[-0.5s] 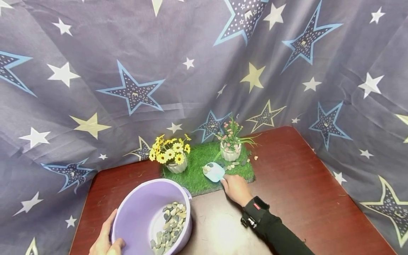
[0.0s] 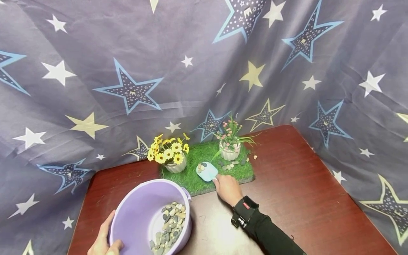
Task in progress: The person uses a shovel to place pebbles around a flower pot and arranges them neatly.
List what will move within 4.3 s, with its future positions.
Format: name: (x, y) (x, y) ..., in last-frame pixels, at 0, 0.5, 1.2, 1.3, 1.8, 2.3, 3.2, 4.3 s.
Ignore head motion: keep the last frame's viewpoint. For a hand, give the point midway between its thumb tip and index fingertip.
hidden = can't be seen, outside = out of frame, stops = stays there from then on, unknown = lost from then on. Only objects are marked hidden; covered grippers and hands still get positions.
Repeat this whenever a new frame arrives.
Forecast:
light blue plastic shovel: (208, 171) (203, 174) (212, 167) (212, 166) (212, 163) (212, 160) (212, 158) (213, 162)
scoopful of pebbles: (201, 168) (198, 170) (207, 162) (208, 162) (212, 161) hidden hidden hidden
right hand: (208, 182) (205, 184) (210, 176) (209, 175) (209, 173) (208, 169) (209, 168) (210, 172)

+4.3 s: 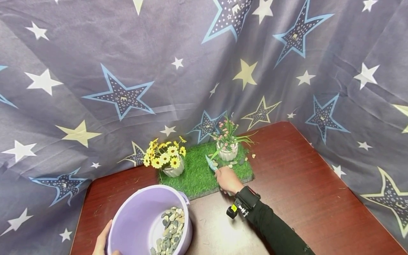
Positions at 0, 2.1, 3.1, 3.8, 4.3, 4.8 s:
light blue plastic shovel: (211, 164) (208, 168) (209, 163) (208, 164) (207, 157) (194, 163)
right hand: (208, 174) (210, 178) (208, 173) (206, 175) (204, 167) (194, 176)

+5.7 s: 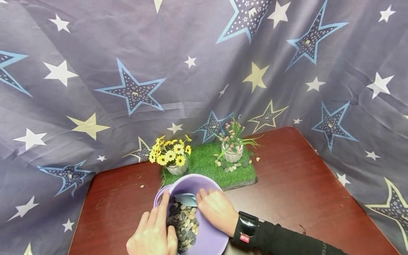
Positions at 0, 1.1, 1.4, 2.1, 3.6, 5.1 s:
purple plastic bucket: (194, 215) (194, 217) (189, 216) (151, 219) stops
light blue plastic shovel: (187, 200) (196, 209) (197, 200) (217, 175) (211, 159) (210, 153)
scoopful of pebbles: hidden (184, 212) (184, 203) (208, 174) (204, 156) hidden
left hand: (163, 208) (161, 208) (152, 208) (110, 223) stops
right hand: (195, 198) (205, 213) (210, 205) (222, 183) (210, 169) (206, 162)

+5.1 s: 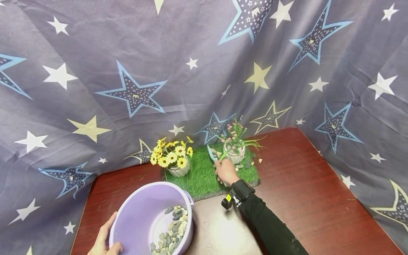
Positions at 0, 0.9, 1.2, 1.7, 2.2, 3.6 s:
purple plastic bucket: (152, 220) (152, 220) (152, 220) (151, 220) (159, 219) (197, 223)
light blue plastic shovel: (212, 154) (211, 150) (210, 148) (195, 160) (170, 202) (192, 209)
left hand: (111, 229) (111, 229) (111, 230) (111, 229) (117, 225) (167, 221)
right hand: (207, 163) (206, 159) (204, 159) (193, 174) (185, 203) (199, 210)

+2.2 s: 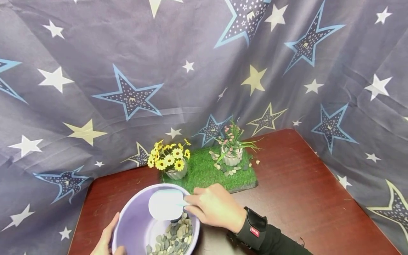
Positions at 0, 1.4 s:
purple plastic bucket: (156, 222) (195, 226)
light blue plastic shovel: (168, 205) (189, 212)
left hand: (114, 229) (164, 224)
right hand: (182, 206) (196, 213)

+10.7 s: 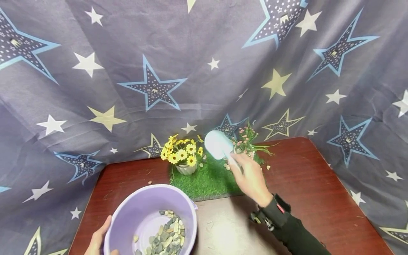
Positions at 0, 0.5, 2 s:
light blue plastic shovel: (219, 145) (185, 207) (197, 224)
right hand: (219, 161) (194, 205) (205, 225)

